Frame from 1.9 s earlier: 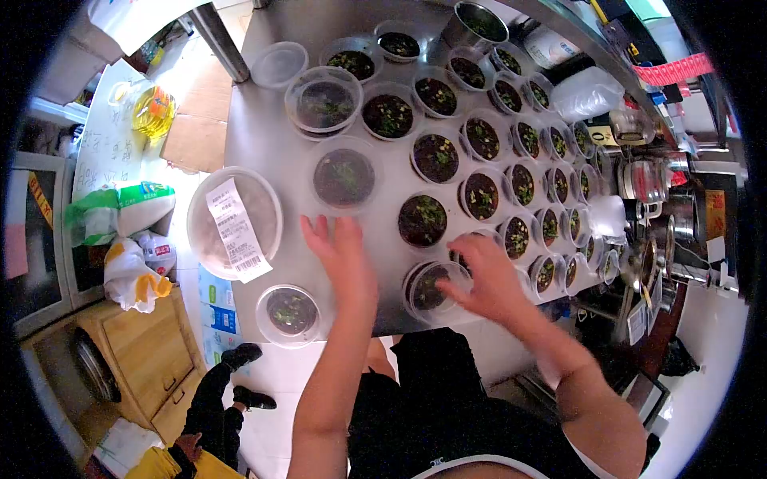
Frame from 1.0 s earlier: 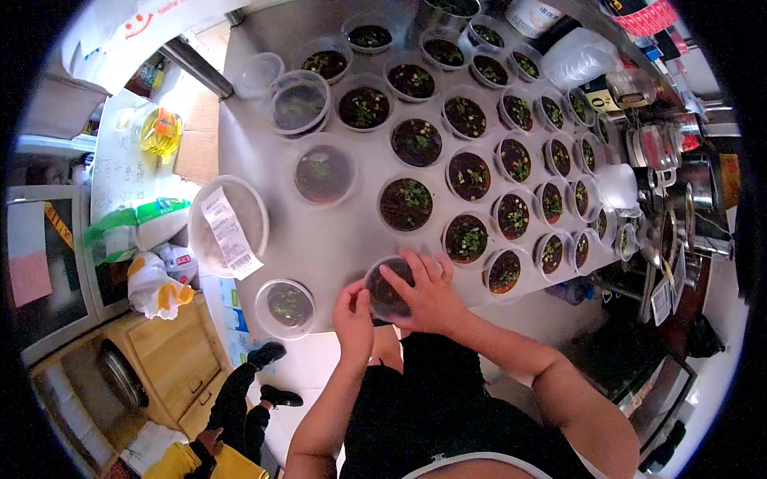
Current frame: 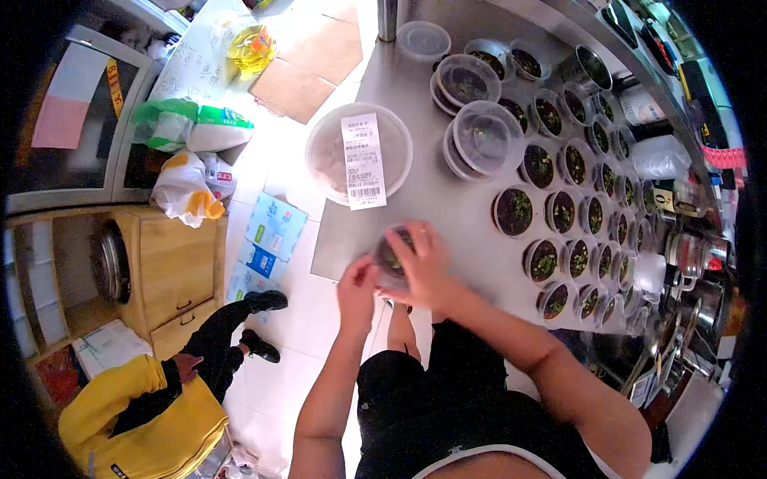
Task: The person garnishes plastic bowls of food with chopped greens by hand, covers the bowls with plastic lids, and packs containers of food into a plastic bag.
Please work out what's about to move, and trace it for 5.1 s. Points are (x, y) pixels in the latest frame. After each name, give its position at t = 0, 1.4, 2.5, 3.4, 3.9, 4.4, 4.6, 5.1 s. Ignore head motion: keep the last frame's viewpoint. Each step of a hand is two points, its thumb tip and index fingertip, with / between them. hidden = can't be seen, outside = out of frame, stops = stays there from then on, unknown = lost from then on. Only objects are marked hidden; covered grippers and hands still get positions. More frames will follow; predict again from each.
small lidded bowl of dark sauce: (400, 254) (480, 254) stops
white plastic bag with blue print: hidden hidden hidden (399, 157) (535, 297) (506, 289) (483, 273) (397, 295)
left hand: (372, 268)/(372, 259) (409, 243)/(403, 231) (426, 273)/(431, 232) (366, 129)/(357, 82) (476, 239)/(504, 244) (464, 336)/(464, 324) (475, 357)/(473, 334) (343, 314)/(320, 293)
right hand: (386, 294)/(393, 234) (403, 314)/(401, 300) (564, 251)/(557, 235) (373, 217)/(415, 206) (650, 296)/(632, 284) (604, 311)/(608, 307) (497, 379)/(516, 361) (509, 317)/(534, 263)

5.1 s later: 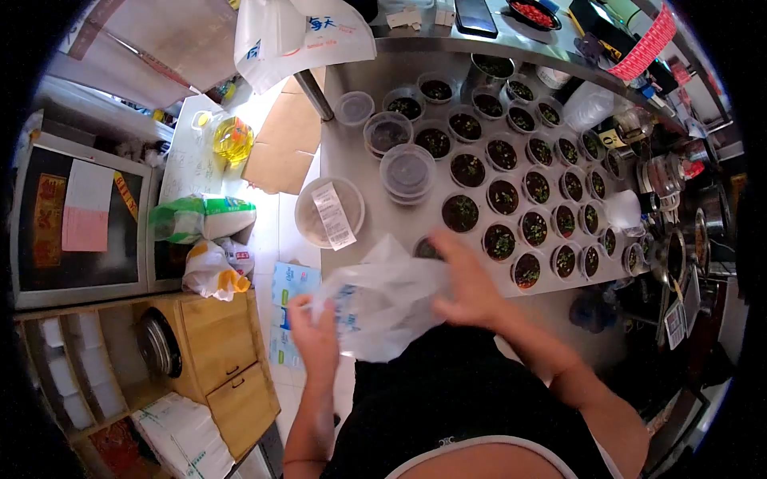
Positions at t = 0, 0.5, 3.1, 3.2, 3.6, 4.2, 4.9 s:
white plastic bag with blue print: (381, 299) (375, 322) (374, 275) (372, 283) stops
small blue roll of wrap film: hidden hidden outside (519, 41) (386, 172) (275, 213) (318, 158)
left hand: (329, 305)/(314, 296) (335, 366)/(324, 354) (377, 260)/(361, 241) (433, 207)/(400, 158) (365, 173)/(377, 169) (242, 219)/(242, 222) (297, 225)/(305, 235)
right hand: (438, 283)/(432, 242) (423, 324)/(411, 300) outside (543, 51)/(492, 1) (396, 141)/(354, 157) (277, 217)/(264, 194) (313, 160)/(307, 146)

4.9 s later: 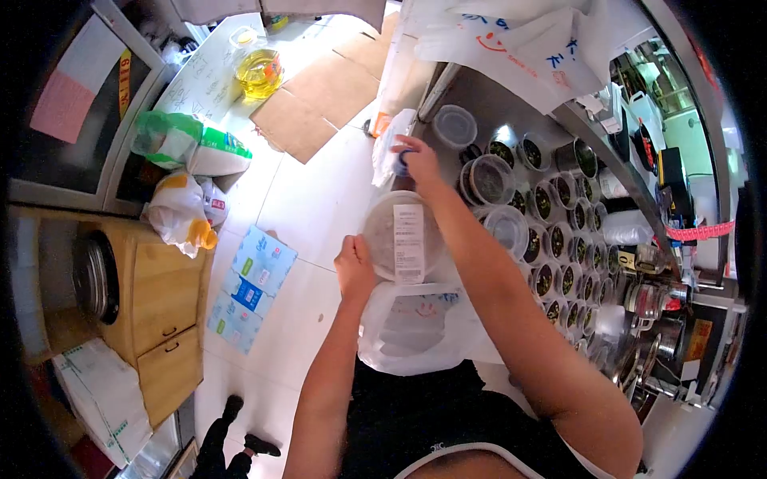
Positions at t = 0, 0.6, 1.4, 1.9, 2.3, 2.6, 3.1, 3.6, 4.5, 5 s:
large round lidded food container: (403, 236) (409, 213) (441, 219) (440, 225) (436, 234) (439, 235) (444, 234) (424, 239) (438, 235) (454, 224)
white paper receipt: (409, 243) (409, 243) (409, 243) (424, 207) (431, 189) (437, 176) (436, 155) stops
small blue roll of wrap film: (403, 162) (421, 264) (409, 305) (415, 293) (424, 295) (427, 292) (428, 293) (411, 314) (427, 294) (408, 314)
left hand: (358, 235)/(359, 248) (365, 203)/(363, 216) (416, 264)/(434, 194) (414, 206)/(410, 193) (398, 180)/(400, 171) (418, 157)/(442, 158) (463, 201)/(470, 184) (399, 197)/(394, 185) (447, 273)/(428, 220) (449, 267)/(445, 204)
right hand: (398, 161)/(394, 139) (435, 266)/(446, 220) (417, 312)/(445, 270) (423, 296)/(464, 259) (434, 293)/(468, 256) (438, 292)/(473, 255) (437, 294)/(469, 255) (421, 318)/(446, 271) (433, 297)/(454, 253) (421, 310)/(451, 272)

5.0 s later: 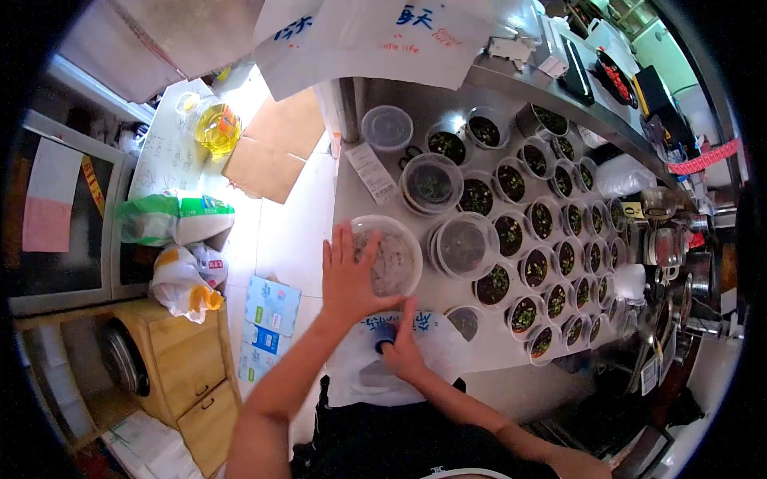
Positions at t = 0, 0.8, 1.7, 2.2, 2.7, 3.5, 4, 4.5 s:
large round lidded food container: (379, 259) (379, 251) (365, 257) (346, 375) (386, 356) (392, 353) (415, 385) (413, 391)
white plastic bag with blue print: (389, 357) (389, 357) (381, 363) (434, 338) (385, 367) (406, 384) (407, 367) (408, 352)
small blue roll of wrap film: (385, 344) (392, 326) (424, 297) (442, 281) stops
left hand: (402, 296)/(376, 232) (401, 289)/(368, 227) (342, 365)/(331, 357) (313, 338)/(345, 326) (316, 350)/(325, 349) (324, 363)/(330, 362) unknown
right hand: (392, 340)/(414, 295) (389, 330)/(384, 318) (414, 272)/(404, 257) (410, 363)/(393, 357) (413, 348)/(416, 351) (407, 357)/(408, 348) unknown

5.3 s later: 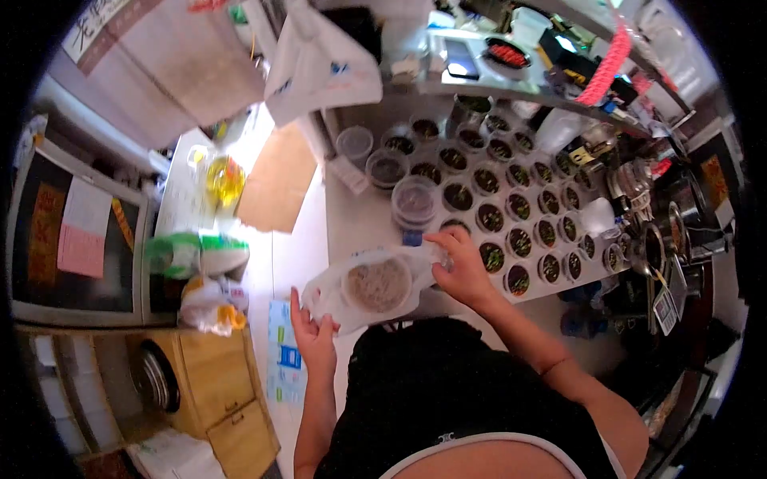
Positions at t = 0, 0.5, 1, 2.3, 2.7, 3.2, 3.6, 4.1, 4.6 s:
small lidded bowl of dark sauce: (415, 198) (415, 198) (415, 198) (413, 199) (414, 199) (471, 251) (488, 312) (482, 325) (472, 315)
white plastic bag with blue print: (369, 289) (376, 278) (381, 260) (365, 285) stops
left hand: (330, 319)/(295, 291) (351, 314)/(341, 286) (403, 279)/(396, 254) (386, 208)/(379, 195) (394, 200)/(390, 202) (445, 236)/(449, 235) (477, 282)/(481, 294) (468, 303)/(472, 310) (449, 308)/(450, 312)
right hand: (439, 263)/(430, 240) (366, 294)/(361, 276) (418, 279)/(418, 281) (402, 216)/(404, 179) (424, 190)/(433, 178) (496, 238)/(485, 242) (513, 297)/(501, 298) (491, 295)/(484, 304) (493, 292)/(482, 301)

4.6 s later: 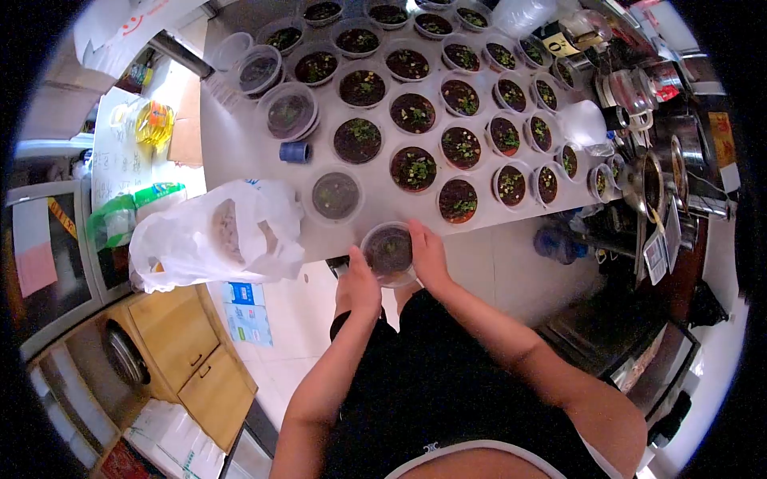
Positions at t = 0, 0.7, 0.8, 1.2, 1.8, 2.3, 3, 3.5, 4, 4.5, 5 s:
small lidded bowl of dark sauce: (389, 251) (390, 253) (393, 253) (392, 249) (381, 236) (379, 241) (402, 266) (197, 127) (244, 152) stops
small lidded bowl of dark sauce: (289, 113) (289, 113) (289, 113) (289, 113) (289, 113) (289, 113) (289, 113) (289, 113) (284, 111) (398, 236) (385, 237)
left hand: (350, 246)/(363, 247) (367, 240)/(365, 241) (368, 240)/(366, 241) (366, 251)/(367, 253) (365, 257)/(361, 251) (369, 263)/(367, 258) (355, 273)/(369, 258) (175, 111)/(183, 124) (246, 119)/(244, 118) (369, 247)/(365, 242) (357, 234)/(360, 234)
right hand: (412, 223)/(403, 232) (408, 231)/(401, 233) (408, 230)/(403, 232) (410, 227)/(406, 232) (389, 264)/(398, 226) (376, 271)/(359, 239) (440, 251)/(415, 226) (273, 133)/(286, 76) (270, 135)/(272, 82) (392, 260)/(377, 202) (373, 266)/(370, 212)

